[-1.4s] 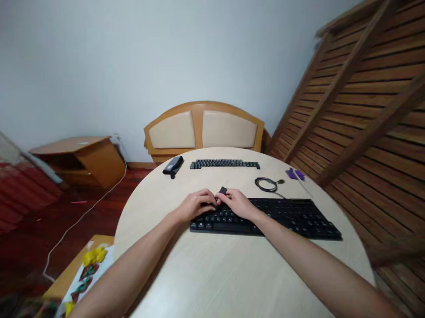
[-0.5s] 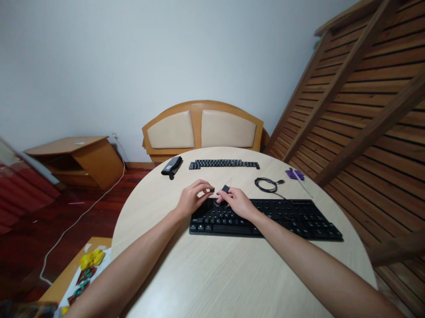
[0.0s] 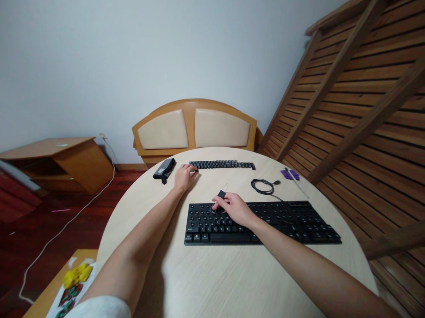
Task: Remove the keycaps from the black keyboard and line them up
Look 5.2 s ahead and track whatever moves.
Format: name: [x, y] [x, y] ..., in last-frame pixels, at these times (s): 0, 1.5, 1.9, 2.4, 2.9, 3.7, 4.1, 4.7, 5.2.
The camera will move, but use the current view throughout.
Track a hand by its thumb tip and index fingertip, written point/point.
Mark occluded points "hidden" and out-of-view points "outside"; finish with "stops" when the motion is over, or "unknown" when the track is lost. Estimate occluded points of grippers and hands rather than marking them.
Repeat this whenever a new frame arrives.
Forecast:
black binder clip: [221, 194] [219, 196] [217, 198] [209, 201] [210, 201] [209, 201] [212, 207] [209, 201] [206, 199]
left hand: [196, 173]/[197, 171] [201, 173]/[201, 171] [221, 198]/[221, 201] [212, 199]/[212, 197] [212, 200]/[210, 201] [212, 205]/[208, 207] [215, 213]/[211, 215] [214, 205]/[211, 209] [213, 204]/[209, 207]
right hand: [213, 198]/[213, 204] [212, 199]/[213, 210] [211, 204]/[213, 213] [229, 239]/[217, 215] [222, 232]/[214, 214] [222, 231]/[217, 219] [221, 231]/[216, 218] [215, 222]/[216, 219] [215, 219]/[216, 215]

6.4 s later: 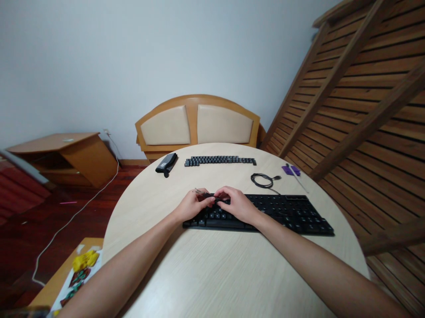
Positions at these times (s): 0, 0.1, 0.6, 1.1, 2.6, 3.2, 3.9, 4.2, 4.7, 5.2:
black binder clip: [207, 196] [207, 196] [207, 197] [198, 192] [198, 196] [198, 196] [208, 197] [211, 195] [214, 196] [214, 198]
black keycap: [217, 198] [217, 198] [217, 199] [221, 192] [201, 164] stops
left hand: [216, 199]/[214, 203] [216, 199]/[213, 203] [215, 200]/[212, 203] [208, 197]/[205, 201] [207, 201]/[208, 204] [207, 201]/[207, 204] [213, 202]/[213, 202] [218, 200]/[214, 205] [219, 203]/[217, 207] [218, 204]/[218, 209]
right hand: [219, 203]/[215, 198] [218, 203]/[215, 199] [218, 203]/[216, 198] [220, 196]/[218, 191] [205, 164]/[201, 163] [203, 165]/[201, 163] [224, 198]/[222, 199] [228, 218]/[222, 209] [224, 220]/[220, 211] [220, 216]/[219, 212]

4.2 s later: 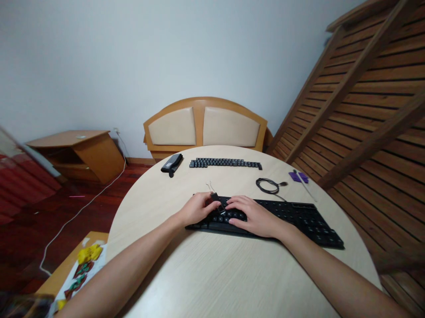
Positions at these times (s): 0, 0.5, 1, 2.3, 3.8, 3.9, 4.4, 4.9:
black keycap: hidden hidden hidden hidden [224, 187] [223, 180] [212, 165] [210, 165]
right hand: [231, 221]/[225, 212] [227, 223]/[223, 215] [223, 219]/[222, 215] [223, 217]/[221, 213] [225, 191]/[223, 185] [224, 184]/[222, 180] [215, 168]/[212, 166] [213, 168]/[211, 166]

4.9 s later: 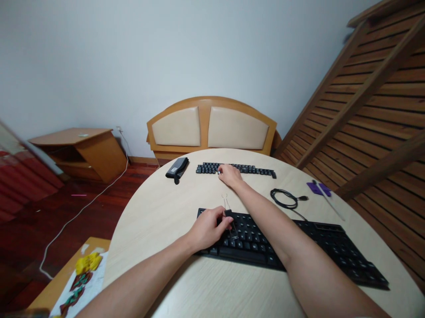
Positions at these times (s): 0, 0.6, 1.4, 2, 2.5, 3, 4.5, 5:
black binder clip: [228, 214] [228, 213] [228, 212] [230, 212] [236, 219] [232, 216] stops
left hand: [232, 218]/[227, 226] [231, 217]/[228, 226] [232, 217]/[228, 225] [235, 217]/[231, 224] [240, 226]/[233, 232] [236, 222]/[232, 228] stops
right hand: [222, 174]/[219, 172] [219, 173]/[217, 171] [238, 206]/[235, 199] [248, 252]/[238, 227] [244, 251]/[238, 234] [239, 241]/[238, 234] stops

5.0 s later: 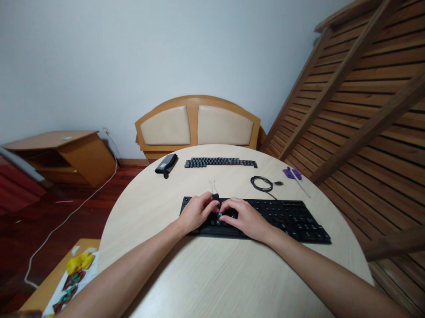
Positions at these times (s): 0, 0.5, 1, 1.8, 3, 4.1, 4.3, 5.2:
black keycap: hidden hidden hidden [220, 213] [210, 165] stops
right hand: [221, 217]/[221, 215] [222, 217]/[219, 213] [221, 215]/[218, 212] [221, 220]/[218, 214] [212, 167]/[211, 165] [207, 167]/[207, 163] [206, 167]/[206, 164] [210, 166]/[209, 165]

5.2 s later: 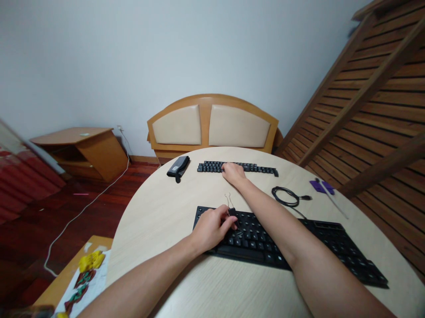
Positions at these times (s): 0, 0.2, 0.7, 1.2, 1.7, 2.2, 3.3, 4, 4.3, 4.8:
black binder clip: [232, 212] [232, 212] [231, 212] [232, 211] [234, 212] [240, 219] [236, 213] [235, 213] [233, 211] [232, 211]
left hand: [236, 217]/[232, 224] [235, 217]/[232, 223] [236, 217]/[232, 223] [238, 217]/[234, 221] [239, 218]/[236, 225] [243, 227]/[236, 232] [242, 218]/[235, 223] [243, 221]/[236, 225] [242, 216]/[236, 221] [239, 215]/[232, 222]
right hand: [224, 171]/[223, 170] [224, 171]/[222, 170] [236, 186]/[236, 182] [255, 265]/[240, 222] [249, 260]/[241, 228] [247, 254]/[242, 230] [243, 234]/[244, 234] [243, 233]/[242, 228] [246, 233]/[242, 223] [245, 234]/[238, 230]

